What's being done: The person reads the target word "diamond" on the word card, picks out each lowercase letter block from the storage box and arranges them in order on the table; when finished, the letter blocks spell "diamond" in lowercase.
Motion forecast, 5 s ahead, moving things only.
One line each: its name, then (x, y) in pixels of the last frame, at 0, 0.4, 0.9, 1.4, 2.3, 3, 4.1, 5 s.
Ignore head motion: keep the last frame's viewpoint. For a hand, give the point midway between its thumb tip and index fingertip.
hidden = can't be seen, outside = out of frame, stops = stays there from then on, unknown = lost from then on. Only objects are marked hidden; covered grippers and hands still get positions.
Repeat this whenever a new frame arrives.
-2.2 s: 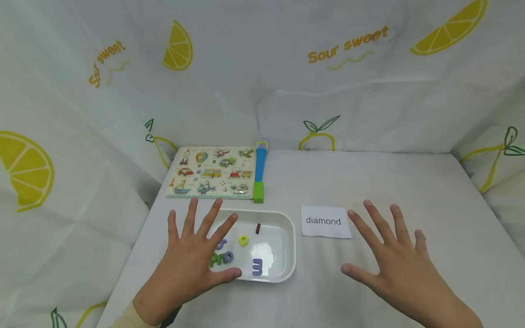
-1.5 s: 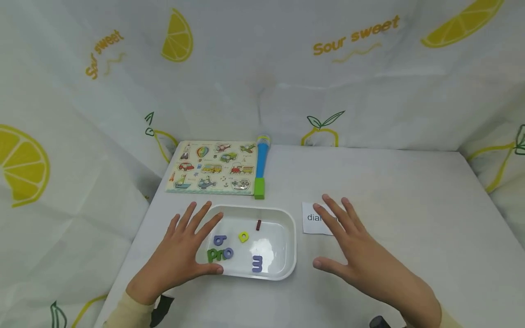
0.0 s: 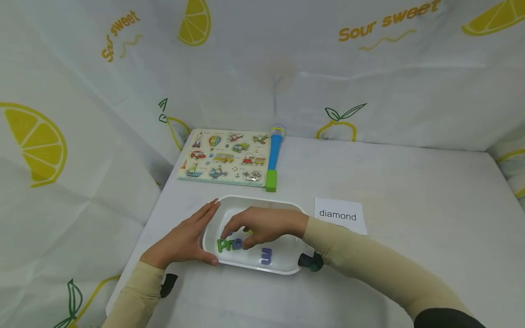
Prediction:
green letter d: (221, 245) (221, 245) (223, 245) (227, 239) (238, 226) (324, 213) (318, 249) (319, 249)
right hand: (238, 245) (229, 250) (228, 250) (225, 254) (240, 232) (330, 210) (325, 250) (325, 247)

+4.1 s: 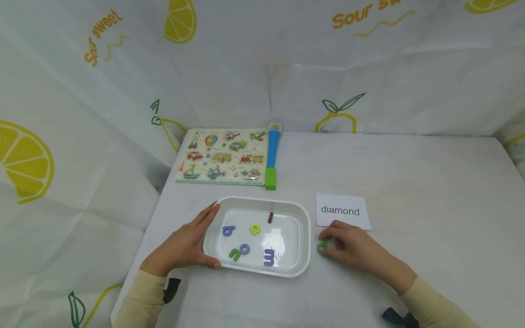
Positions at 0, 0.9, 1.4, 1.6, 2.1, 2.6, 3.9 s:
dark red letter i: (270, 218) (270, 218) (270, 218) (270, 218) hidden hidden (337, 230)
right hand: (328, 248) (328, 245) (296, 235) (282, 236) (271, 228) (267, 230) (340, 231)

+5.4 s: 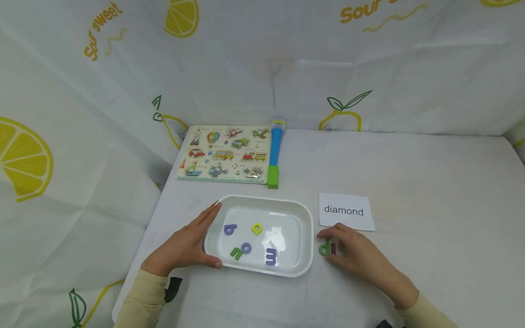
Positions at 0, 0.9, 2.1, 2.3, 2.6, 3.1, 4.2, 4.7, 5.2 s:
yellow letter a: (257, 229) (257, 229) (257, 229) (258, 228) (259, 227) (262, 224) (349, 236) (344, 249) (342, 250)
right hand: (330, 249) (335, 247) (254, 237) (253, 239) (256, 238) (260, 225) (355, 236) (350, 247) (346, 250)

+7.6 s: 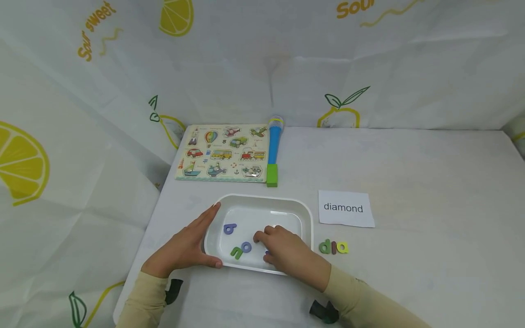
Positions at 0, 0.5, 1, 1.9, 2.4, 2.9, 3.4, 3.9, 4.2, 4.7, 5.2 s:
purple letter m: (268, 253) (266, 249) (328, 239) (361, 245) (357, 248) stops
right hand: (266, 253) (264, 254) (329, 238) (362, 241) (359, 247) (350, 247) (347, 245) (319, 247) (285, 254) (252, 255) (245, 257)

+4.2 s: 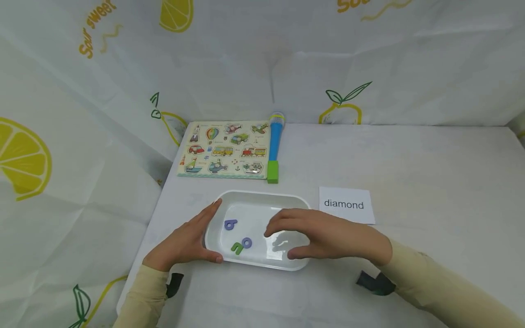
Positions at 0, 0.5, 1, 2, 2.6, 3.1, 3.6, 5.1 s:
purple letter o: (246, 242) (246, 242) (246, 248) (295, 230) (373, 235) (373, 244) stops
right hand: (284, 250) (252, 251) (245, 253) (295, 233) (376, 234) (380, 241) (379, 245) (239, 251)

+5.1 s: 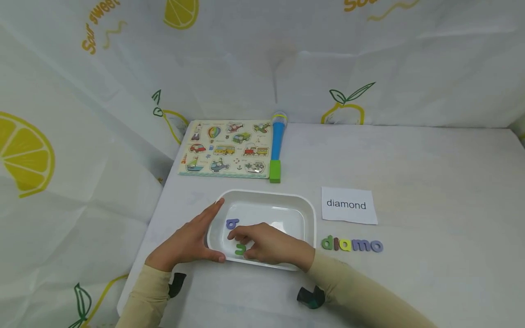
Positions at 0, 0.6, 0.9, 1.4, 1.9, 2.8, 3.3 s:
green letter n: (240, 249) (262, 250) (275, 252) (322, 230) (369, 230) (391, 248) (389, 246)
right hand: (242, 250) (250, 256) (276, 253) (329, 224) (381, 226) (396, 243) (391, 244)

